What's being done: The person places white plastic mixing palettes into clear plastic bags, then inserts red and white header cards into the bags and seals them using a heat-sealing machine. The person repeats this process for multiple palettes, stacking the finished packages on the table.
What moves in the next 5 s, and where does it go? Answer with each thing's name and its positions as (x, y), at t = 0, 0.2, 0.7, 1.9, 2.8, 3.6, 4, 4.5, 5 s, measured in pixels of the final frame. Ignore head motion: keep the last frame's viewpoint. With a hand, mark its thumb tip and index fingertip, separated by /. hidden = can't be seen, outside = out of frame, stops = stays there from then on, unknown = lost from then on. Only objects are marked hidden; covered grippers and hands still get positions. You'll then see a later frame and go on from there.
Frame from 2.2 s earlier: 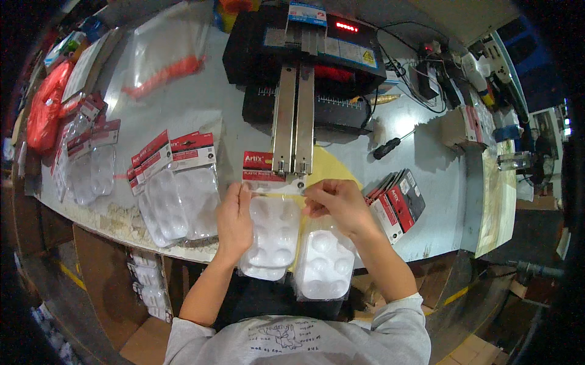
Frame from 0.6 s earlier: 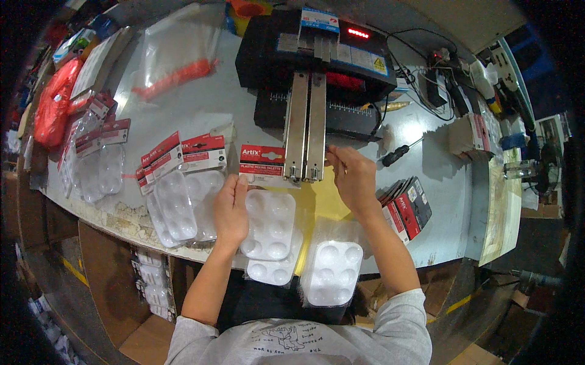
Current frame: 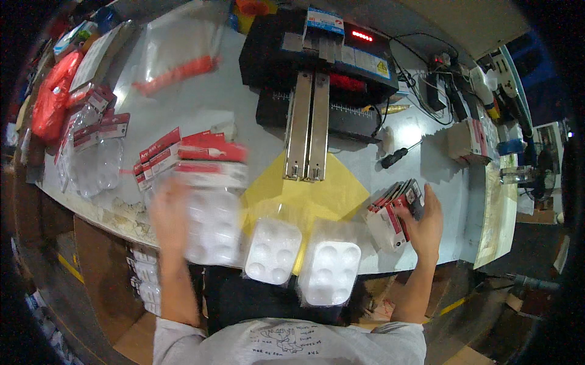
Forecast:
bagged white palette with red header card: (212, 208) (174, 193) (154, 198) stops
white palette in clear bag: (273, 251) (273, 251) (273, 251) (282, 271) (284, 225) (260, 225) (261, 226) (183, 234) (130, 192)
red and white header card: hidden hidden (400, 216) (302, 220) (290, 166) (262, 163) (263, 164) (173, 170) (133, 149)
left hand: (181, 174)/(185, 179) (144, 167)/(148, 172) (156, 174)/(142, 176) (266, 234)/(270, 231) (263, 176)/(264, 185) (234, 174)/(238, 183) (234, 175)/(239, 183) (147, 186)/(160, 192) (297, 242)/(283, 234)
right hand: (401, 206)/(425, 182) (394, 222)/(423, 195) (398, 217)/(420, 194) (305, 225)/(314, 213) (322, 184)/(318, 189) (334, 157)/(331, 150) (355, 163)/(356, 153) (389, 225)/(419, 192) (399, 218)/(415, 201)

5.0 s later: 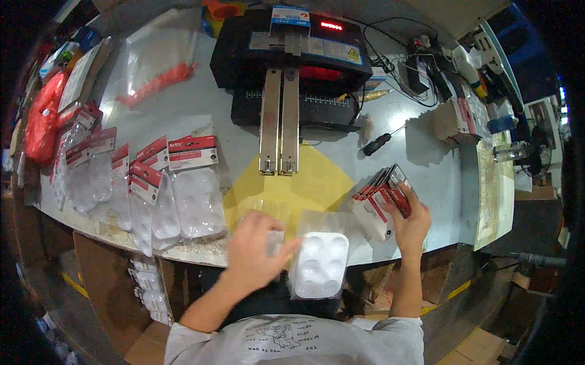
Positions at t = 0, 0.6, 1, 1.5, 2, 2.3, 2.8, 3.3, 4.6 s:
white palette in clear bag: (320, 264) (281, 269) (276, 271) (267, 267) (265, 261) (267, 245) (268, 241) (269, 220) (252, 220)
red and white header card: (393, 203) (299, 224) (295, 229) (277, 213) (272, 206) (271, 193) (270, 185) (270, 164) (248, 162)
left hand: (282, 237)/(267, 230) (272, 243)/(278, 240) (270, 239)/(271, 240) (246, 227)/(253, 232) (238, 217)/(248, 223) (241, 200)/(247, 206) (242, 193)/(253, 195) (240, 175)/(248, 183) (222, 174)/(233, 177)
right hand: (388, 205)/(403, 186) (292, 230)/(301, 215) (285, 235)/(292, 219) (299, 219)/(308, 207) (305, 226)/(304, 230) (302, 207)/(300, 215) (304, 198)/(303, 207) (305, 179)/(301, 185) (314, 149)/(308, 138)

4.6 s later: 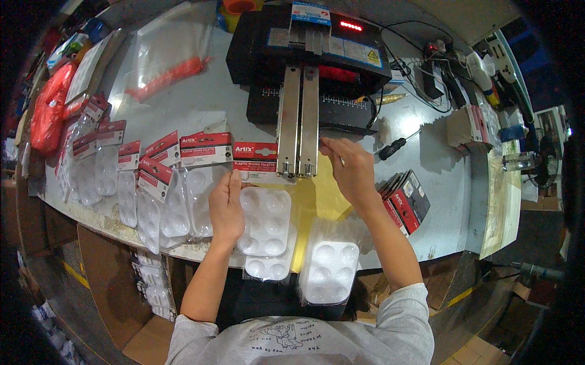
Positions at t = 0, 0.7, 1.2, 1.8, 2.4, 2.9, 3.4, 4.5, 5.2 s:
white palette in clear bag: (264, 221) (211, 224) (145, 194) (145, 194) (145, 194) (145, 194) (145, 194) (145, 194) hidden
red and white header card: (262, 162) (205, 159) (155, 168) (155, 168) (155, 168) (155, 168) (155, 168) (155, 168) hidden
white palette in clear bag: (331, 271) (331, 271) (331, 271) (282, 269) (278, 265) (279, 264) (283, 222) (262, 221) (146, 197)
red and white header card: hidden (402, 203) (405, 206) (299, 221) (291, 211) (286, 208) (285, 164) (259, 161) (156, 167)
left hand: (235, 172)/(246, 176) (175, 179)/(178, 181) (258, 219)/(246, 213) (271, 244)/(275, 241) (259, 227)/(263, 228) (252, 217)/(259, 222) (257, 174)/(260, 184) (233, 174)/(236, 184) (145, 181)/(135, 179)
right hand: (330, 150)/(325, 140) (391, 202)/(419, 171) (391, 209)/(415, 180) (286, 234)/(303, 207) (318, 230)/(325, 228) (320, 230)/(318, 241) (317, 184)/(312, 188) (325, 150)/(326, 146) (387, 226)/(423, 189)

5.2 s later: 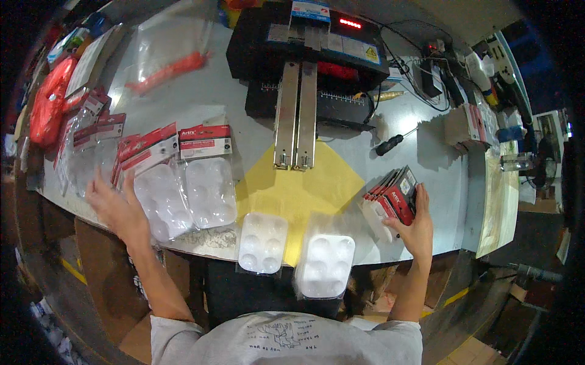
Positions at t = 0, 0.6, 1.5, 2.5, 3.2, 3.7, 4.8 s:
white palette in clear bag: (326, 265) (309, 272) (274, 255) (278, 212) (263, 211) (262, 212) (145, 204)
red and white header card: (398, 205) (376, 220) (288, 203) (280, 157) (261, 155) (260, 154) (155, 152)
left hand: (143, 173)/(133, 171) (299, 234)/(299, 232) (254, 214)/(263, 215) (253, 168)/(256, 178) (233, 166)/(240, 176) (233, 165)/(238, 177) (311, 229)/(298, 224)
right hand: (384, 221)/(420, 186) (364, 228)/(377, 199) (319, 230)/(324, 229) (316, 177)/(310, 181) (321, 146)/(321, 143) (349, 163)/(356, 147) (393, 202)/(414, 184)

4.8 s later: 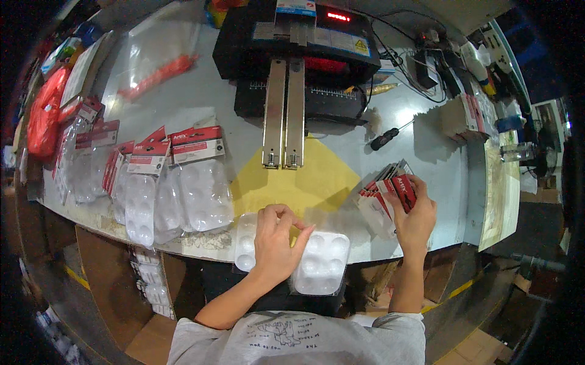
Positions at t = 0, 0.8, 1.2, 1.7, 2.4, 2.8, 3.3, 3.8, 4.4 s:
white palette in clear bag: (321, 262) (280, 266) (267, 253) (271, 219) (251, 215) (249, 213) (249, 216) (181, 198) (181, 198)
red and white header card: (396, 196) (297, 224) (275, 200) (270, 164) (246, 156) (245, 155) (243, 156) (200, 150) (200, 150)
white palette in clear bag: hidden hidden (318, 261) (318, 261) (318, 261) (318, 261) (318, 261) (318, 261) (303, 265)
red and white header card: hidden hidden hidden hidden hidden hidden hidden (395, 199) (323, 218)
left hand: (306, 228)/(293, 223) (277, 236)/(279, 234) (245, 214)/(248, 213) (246, 179)/(248, 182) (221, 168)/(228, 179) (220, 167)/(226, 179) (221, 170)/(225, 182) (238, 206)/(221, 198) (290, 235)/(290, 232)
right hand: (390, 197)/(411, 179) (295, 233)/(306, 215) (313, 228)/(312, 229) (310, 185)/(304, 190) (321, 154)/(318, 148) (316, 144)/(315, 137) (361, 165)/(378, 144) (379, 212)/(411, 172) (320, 223)/(335, 205)

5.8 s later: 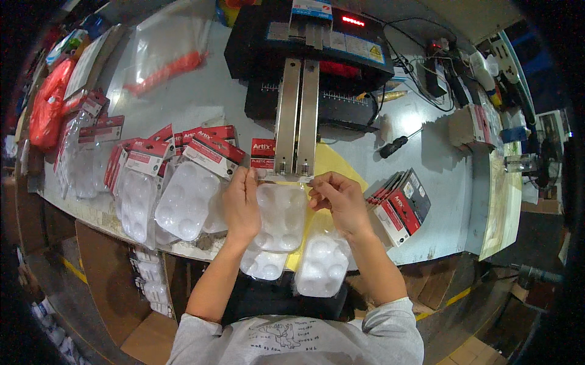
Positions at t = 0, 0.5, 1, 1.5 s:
white palette in clear bag: (279, 217) (266, 218) (264, 218) (219, 226)
red and white header card: (281, 161) (263, 158) (263, 157) (218, 165)
left hand: (249, 171)/(252, 180) (236, 170)/(242, 178) (234, 170)/(239, 180) (183, 178)/(184, 181)
right hand: (317, 179)/(311, 185) (343, 158)/(340, 159) (321, 149)/(321, 146) (381, 211)/(413, 172)

